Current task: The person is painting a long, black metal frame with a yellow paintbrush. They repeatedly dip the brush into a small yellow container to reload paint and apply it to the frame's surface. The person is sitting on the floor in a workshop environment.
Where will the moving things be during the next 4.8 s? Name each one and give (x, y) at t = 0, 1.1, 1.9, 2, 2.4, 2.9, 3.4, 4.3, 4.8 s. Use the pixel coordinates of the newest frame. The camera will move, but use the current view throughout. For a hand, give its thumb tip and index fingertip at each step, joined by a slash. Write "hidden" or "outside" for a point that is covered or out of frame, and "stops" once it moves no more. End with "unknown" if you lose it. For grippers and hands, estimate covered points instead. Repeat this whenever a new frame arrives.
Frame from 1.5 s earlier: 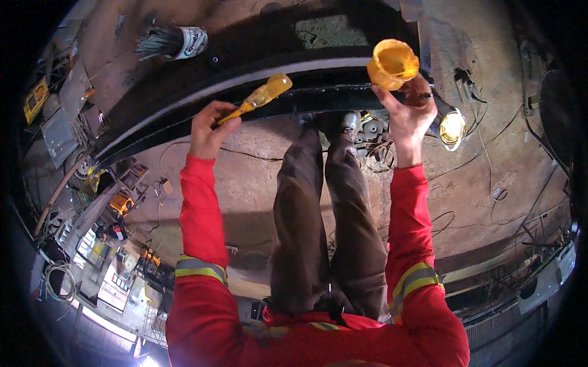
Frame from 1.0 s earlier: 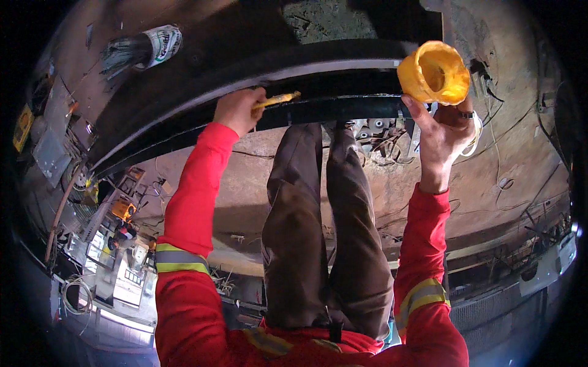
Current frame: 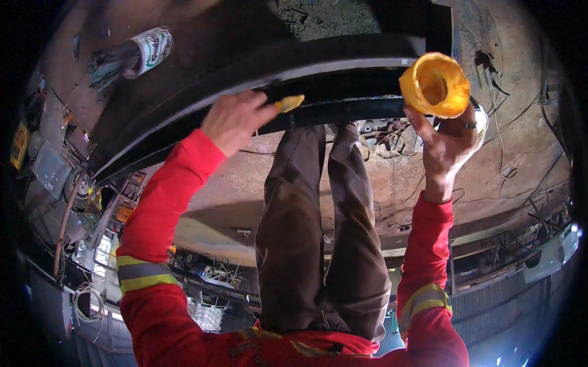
yellow paintbrush: (284, 105) (257, 116) (305, 104) (297, 105) (308, 96) (245, 111) (279, 98) (310, 94) (319, 93)
small yellow paint container: (435, 85) (412, 87) (415, 81) (419, 82) (445, 85) (444, 86) (436, 86) (442, 96) (456, 96)
left hand: (260, 117)/(266, 111) (239, 125)/(241, 117) (286, 112)/(289, 102) (278, 107)/(283, 96) (288, 99)/(293, 87) (231, 124)/(229, 117) (265, 107)/(263, 98) (297, 103)/(302, 91) (306, 98)/(313, 90)
right hand: (406, 110)/(445, 80) (385, 115)/(416, 84) (387, 107)/(421, 79) (391, 107)/(425, 79) (421, 108)/(451, 83) (423, 109)/(449, 83) (416, 110)/(442, 81) (423, 116)/(449, 90) (437, 116)/(462, 92)

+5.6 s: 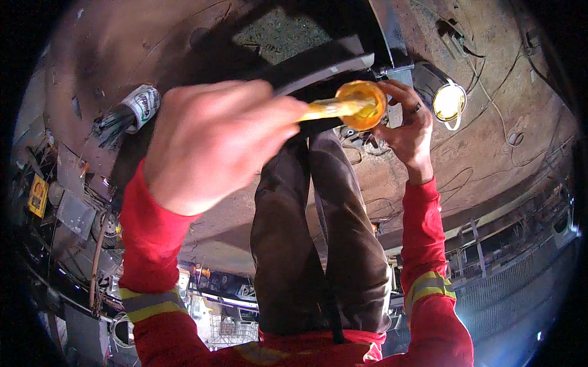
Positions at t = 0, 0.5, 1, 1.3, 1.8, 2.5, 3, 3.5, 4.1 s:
yellow paintbrush: (329, 109) (345, 143) (300, 143) (291, 152) (254, 131) (297, 112) (324, 107) (322, 102) (318, 114)
small yellow paint container: (361, 104) (358, 128) (347, 129) (344, 122) (389, 97) (413, 84) (420, 80) (423, 84) (425, 89)
left hand: (277, 126)/(289, 109) (331, 139)/(333, 131) (271, 150)/(271, 143) (240, 166)/(251, 156) (228, 153)/(228, 141) (283, 120)/(284, 113) (303, 116)/(309, 107) (305, 111)/(310, 102) (306, 132)/(303, 124)
right hand: (370, 121)/(381, 84) (363, 142)/(365, 108) (356, 154)/(365, 116) (351, 147)/(363, 112) (376, 122)/(398, 95) (397, 106)/(421, 77) (404, 103)/(427, 76) (408, 106)/(431, 80) (410, 109)/(431, 83)

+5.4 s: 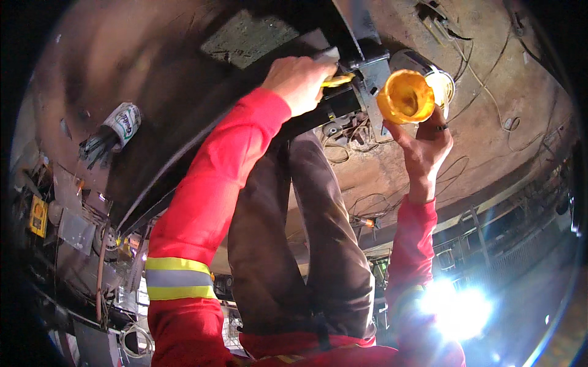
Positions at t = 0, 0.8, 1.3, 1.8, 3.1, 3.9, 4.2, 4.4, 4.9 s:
yellow paintbrush: (336, 82) (326, 95) (312, 96) (312, 79) (287, 100) (338, 81) (274, 107) (285, 119) (246, 133)
small yellow paint container: (406, 97) (408, 103) (407, 101) (404, 91) (400, 91) (414, 95) (408, 98) (390, 97) (378, 100)
left hand: (316, 89)/(321, 79) (313, 111)/(306, 106) (300, 100)/(290, 96) (305, 87)/(295, 84) (273, 107)/(267, 103) (322, 79)/(315, 68) (256, 116)/(252, 111) (264, 133)/(260, 127) (236, 145)/(231, 142)
right hand: (385, 121)/(414, 91) (387, 126)/(417, 96) (387, 123)/(417, 93) (383, 116)/(412, 83) (376, 119)/(405, 87) (391, 121)/(419, 91) (384, 123)/(412, 92) (370, 124)/(398, 89) (354, 131)/(386, 90)

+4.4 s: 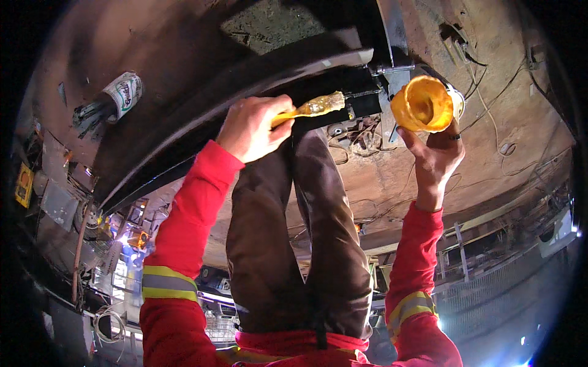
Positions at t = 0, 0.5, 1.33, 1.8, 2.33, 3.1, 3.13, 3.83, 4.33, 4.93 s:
yellow paintbrush: (311, 108) (263, 117) (298, 114) (346, 101) (344, 101) (317, 123) (320, 119) (266, 151) (284, 143) (252, 151)
small yellow paint container: (423, 106) (416, 106) (444, 136) (447, 153) (435, 187) (412, 197) (412, 195) (385, 194) (373, 198) (360, 196)
left hand: (286, 120)/(283, 113) (250, 129)/(245, 125) (281, 122)/(273, 116) (327, 120)/(321, 114) (323, 128)/(330, 119) (313, 141)/(306, 139) (317, 141)/(310, 139) (265, 164)/(264, 165) (283, 160)/(282, 161) (252, 167)/(252, 169)
right hand: (400, 127)/(429, 99) (389, 131)/(423, 99) (415, 155)/(450, 131) (422, 171)/(452, 146) (410, 199)/(439, 181) (387, 210)/(417, 189) (387, 209)/(418, 189) (362, 208)/(393, 184) (350, 213)/(379, 188) (338, 214)/(365, 189)

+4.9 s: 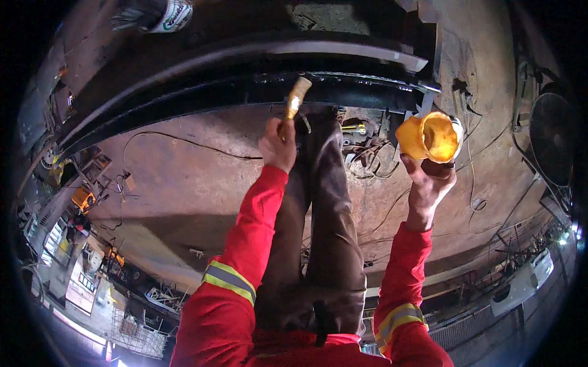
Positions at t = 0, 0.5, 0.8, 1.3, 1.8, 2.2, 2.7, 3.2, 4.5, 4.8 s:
yellow paintbrush: (295, 102) (279, 110) (301, 85) (255, 83) (261, 117) (193, 168) (146, 191) (121, 211) (130, 168) (126, 166)
small yellow paint container: (429, 138) (417, 137) (412, 155) (408, 159) (384, 164) (296, 190) (207, 215) (160, 234) (159, 172) (156, 168)
long black metal frame: (243, 78) (243, 78) (243, 78) (243, 78) (243, 78) (243, 78) (243, 78) (243, 78) (249, 38) (247, 37)
left hand: (287, 118)/(282, 123) (279, 126)/(271, 132) (299, 94)/(301, 106) (253, 97)/(243, 101) (257, 146)/(257, 141) (274, 240)/(236, 197) (228, 257)/(187, 211) (178, 265)/(154, 224) (183, 192)/(151, 158) (179, 189)/(149, 155)
right hand: (402, 157)/(431, 134) (390, 160)/(421, 134) (385, 179)/(418, 149) (383, 185)/(413, 155) (367, 193)/(392, 160) (290, 226)/(308, 176) (215, 250)/(208, 202) (173, 263)/(160, 230) (332, 85)/(325, 81) (332, 78)/(327, 73)

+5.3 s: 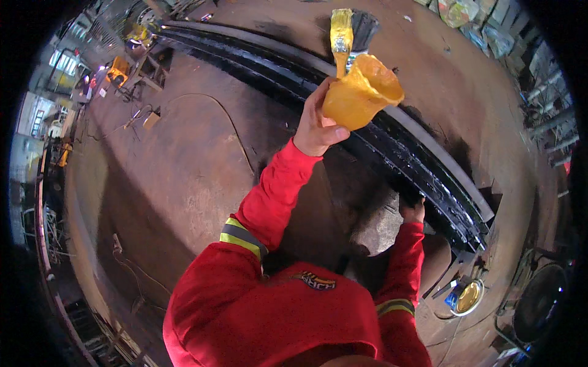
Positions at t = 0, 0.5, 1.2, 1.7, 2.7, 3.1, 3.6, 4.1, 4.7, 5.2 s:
yellow paintbrush: (341, 43) (318, 13) outside (360, 17) (371, 26) (375, 17) (458, 63) (444, 93) (464, 135) (466, 150)
small yellow paint container: (362, 93) (346, 66) (321, 43) (343, 53) (358, 62) (364, 57) (450, 107) (433, 130) (449, 177) (452, 197)
long black metal frame: (354, 133) (375, 111) (364, 116) (393, 137) (405, 146) (407, 133) (439, 146) (455, 161) stops
left hand: (347, 132)/(349, 78) (322, 110)/(326, 53) (313, 87)/(324, 40) (332, 91)/(350, 48) (346, 80)/(368, 61) (351, 80)/(366, 54) (431, 129)/(437, 98) (414, 156)/(424, 121) (434, 193)/(440, 164) (429, 214)/(445, 176)
right hand: (423, 193)/(417, 181) (431, 193)/(435, 181) (443, 187)/(439, 183) (434, 209)/(435, 207) (427, 194)/(411, 193) (439, 187)/(414, 185) (443, 201)/(430, 204) (427, 203)/(418, 211) (424, 209)/(450, 198) (433, 211)/(456, 202)

